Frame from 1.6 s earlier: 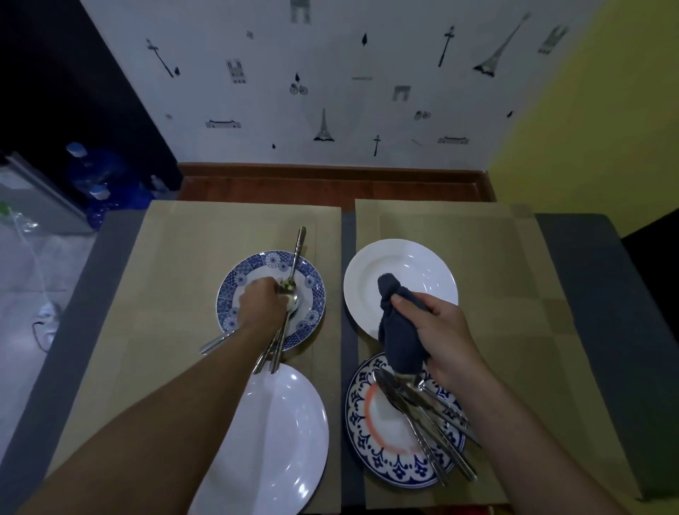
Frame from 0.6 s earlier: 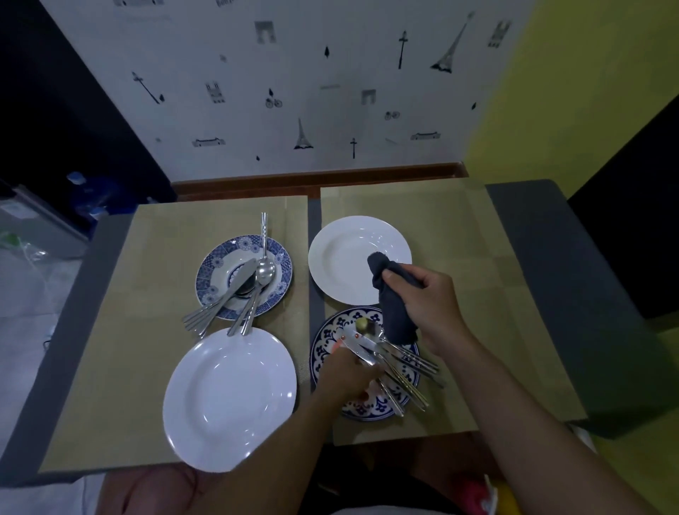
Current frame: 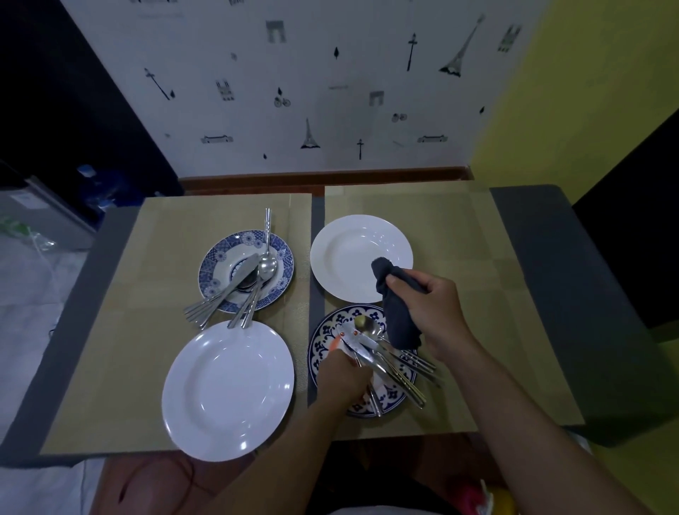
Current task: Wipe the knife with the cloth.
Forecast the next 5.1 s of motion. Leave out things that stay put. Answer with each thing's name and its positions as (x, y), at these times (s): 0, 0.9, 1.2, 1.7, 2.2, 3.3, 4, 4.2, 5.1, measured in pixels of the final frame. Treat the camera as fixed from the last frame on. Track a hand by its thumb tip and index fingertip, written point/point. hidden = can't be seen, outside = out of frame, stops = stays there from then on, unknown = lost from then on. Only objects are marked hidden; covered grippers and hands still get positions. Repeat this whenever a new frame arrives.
dark blue cloth: (398, 306) (387, 314) (370, 327) (373, 266) (356, 289) (360, 293) (362, 287) (363, 289) (351, 284)
silver table knife: (380, 368) (357, 359) (351, 323) (356, 310) (343, 295) (340, 289) (346, 295) (349, 296) (334, 266)
left hand: (367, 371)/(366, 382) (358, 361)/(358, 369) (348, 317)/(353, 327) (359, 311)/(366, 327) (343, 298)/(342, 314) (342, 298)/(348, 294) (352, 305)/(351, 317) (324, 251)/(331, 261) (310, 235)/(314, 243)
right hand: (389, 277)/(388, 272) (373, 287)/(372, 281) (354, 300)/(354, 294) (357, 239)/(379, 234) (330, 268)/(353, 257) (341, 265)/(353, 263) (335, 262)/(342, 263) (333, 263)/(339, 263) (338, 284)/(343, 288)

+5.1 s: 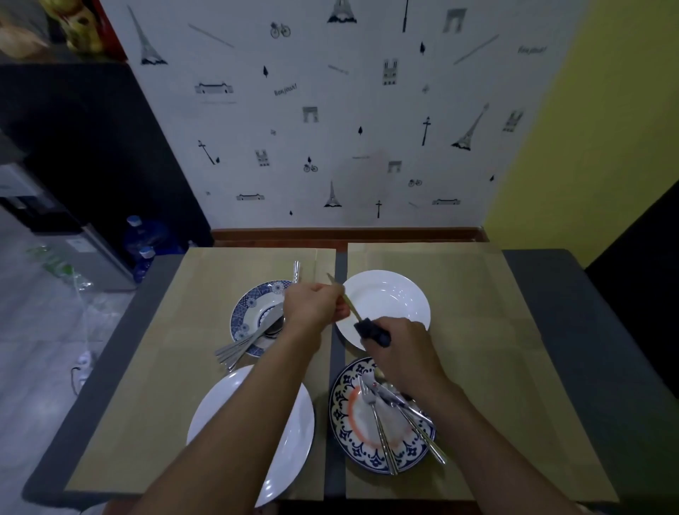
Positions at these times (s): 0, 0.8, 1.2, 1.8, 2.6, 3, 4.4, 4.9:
dark blue cloth: (373, 333) (401, 326) (392, 331) (400, 325) (401, 338) (374, 346) (365, 351) (358, 349)
silver table knife: (358, 316) (381, 334) (379, 330) (369, 328) (354, 309) (352, 313) (281, 285) (280, 279)
left hand: (339, 287)/(341, 295) (383, 359)/(386, 352) (379, 346)/(385, 345) (363, 338)/(366, 334) (344, 306)/(347, 308) (349, 300)/(352, 306) (285, 291)/(286, 290) (280, 283)/(278, 282)
right hand: (362, 333)/(366, 337) (383, 292)/(392, 293) (374, 303)/(380, 304) (392, 292)/(399, 291) (399, 309)/(404, 316) (360, 330)/(355, 318) (349, 335)/(350, 323) (349, 332)/(347, 322)

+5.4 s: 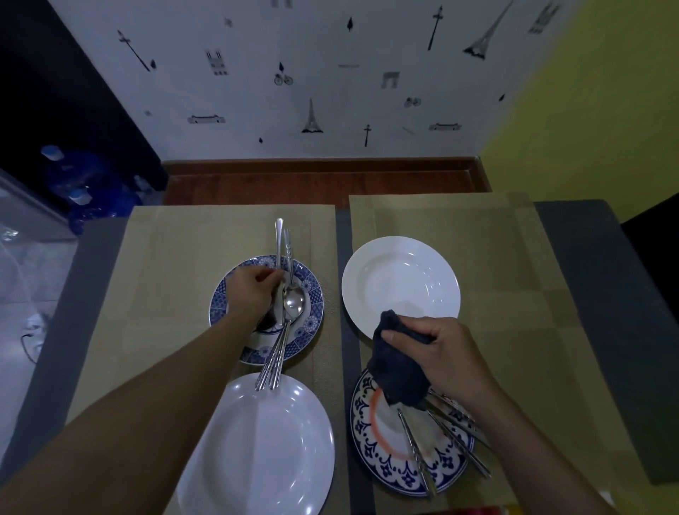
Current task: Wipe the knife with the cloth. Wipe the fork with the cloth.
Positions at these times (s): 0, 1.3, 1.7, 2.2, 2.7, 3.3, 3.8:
dark blue cloth: (397, 362) (461, 384) (454, 404) (449, 409) (431, 363) (440, 380) (469, 358)
silver table knife: (279, 272) (287, 305) stops
silver fork: (411, 440) (411, 440) (397, 443) (389, 441) (418, 418) (421, 381) (418, 395)
left hand: (280, 270)/(278, 273) (413, 429)/(406, 447) (397, 428)/(396, 448) (393, 422)/(391, 445) (425, 395)/(434, 408) (423, 378)/(428, 395) (432, 393)/(426, 403)
right hand: (387, 334)/(383, 318) (459, 364)/(452, 358) (441, 380)/(450, 357) (433, 378)/(431, 373) (423, 345)/(417, 325) (415, 344)/(417, 339) (456, 320)/(461, 309)

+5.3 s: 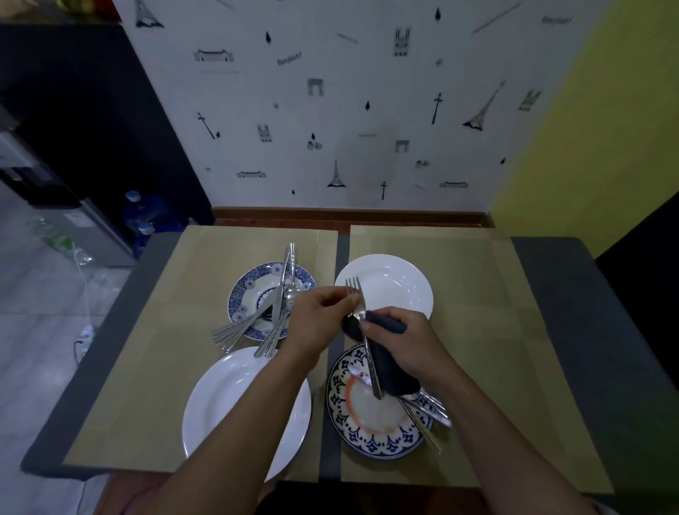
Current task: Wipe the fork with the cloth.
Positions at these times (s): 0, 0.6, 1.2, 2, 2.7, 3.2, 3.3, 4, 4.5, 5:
dark blue cloth: (386, 355) (373, 335) (376, 332) (389, 364) (412, 311) (371, 338) (372, 331) (370, 329) (367, 322) (387, 323)
silver fork: (366, 340) (346, 296) (351, 293) (360, 325) (383, 314) (359, 294) (348, 298) (269, 278) (275, 280) (277, 273)
left hand: (354, 298)/(360, 294) (341, 291)/(348, 293) (344, 285)/(349, 290) (344, 288)/(347, 288) (356, 332)/(358, 332) (349, 325)/(354, 324) (339, 324)/(342, 324) (266, 292)/(265, 289) (273, 295)/(268, 293) (274, 294)/(275, 296)
right hand: (362, 322)/(362, 318) (353, 322)/(351, 305) (351, 314)/(362, 302) (358, 341)/(360, 337) (418, 281)/(417, 286) (354, 308)/(357, 302) (358, 301)/(361, 296) (361, 303)/(360, 297) (359, 297)/(359, 290) (378, 297)/(380, 289)

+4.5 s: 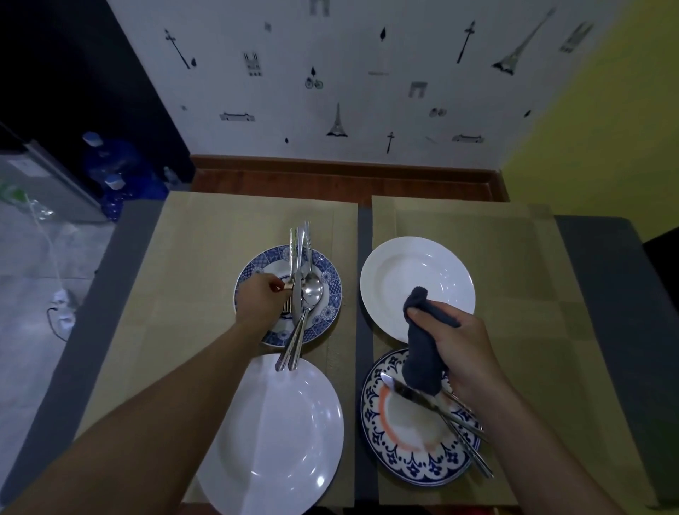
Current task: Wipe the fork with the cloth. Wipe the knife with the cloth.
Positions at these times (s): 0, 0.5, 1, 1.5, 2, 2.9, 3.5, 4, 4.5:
dark blue cloth: (422, 343) (450, 348) (503, 383) (530, 413) (526, 417) (474, 422) (477, 379) (468, 371) (476, 367)
silver table knife: (431, 406) (431, 406) (431, 406) (431, 406) (430, 408) (437, 397) (437, 398) (439, 362) (440, 360)
left hand: (289, 288)/(281, 284) (293, 291)/(293, 292) (382, 354)/(381, 354) (440, 409)/(437, 429) (426, 404)/(427, 411) (443, 383)/(456, 395) (459, 383)/(471, 395) (444, 383)/(460, 387) (447, 382)/(453, 396)
right hand: (410, 309)/(409, 301) (438, 313)/(441, 304) (483, 344)/(490, 336) (511, 371)/(522, 367) (503, 376)/(509, 371) (443, 382)/(442, 372) (460, 332)/(461, 337) (457, 325)/(455, 328) (459, 320)/(464, 325)

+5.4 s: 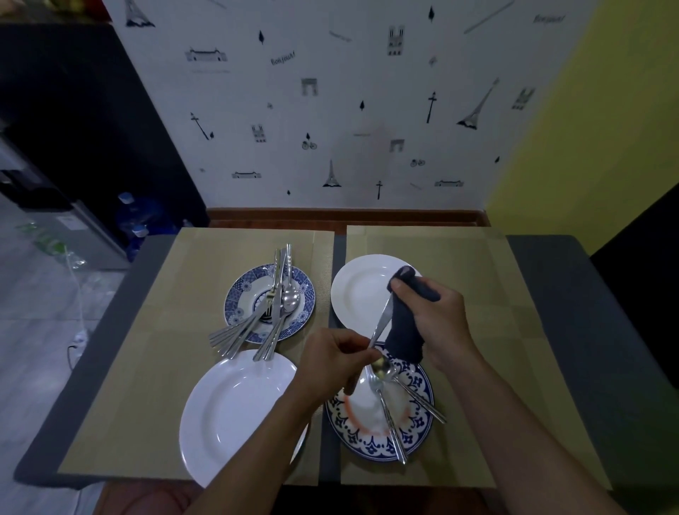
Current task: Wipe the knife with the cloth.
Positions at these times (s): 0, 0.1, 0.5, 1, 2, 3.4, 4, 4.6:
dark blue cloth: (406, 316) (400, 327) (396, 319) (389, 349) (430, 321) (376, 327) (367, 334) (384, 314)
silver table knife: (377, 333) (377, 329) (376, 330) (371, 332) (383, 308) (366, 310) (314, 296) (292, 280)
left hand: (379, 349)/(375, 352) (382, 348)/(378, 351) (381, 349)/(378, 349) (359, 284)/(367, 286) (347, 314)/(347, 317) (354, 337)/(359, 337) (307, 314)/(310, 314) (290, 291)/(288, 289)
right hand: (394, 281)/(397, 281) (379, 293)/(385, 291) (376, 283)/(386, 282) (356, 316)/(357, 315) (436, 288)/(440, 296) (363, 289)/(368, 291) (357, 300)/(356, 307) (376, 284)/(375, 290)

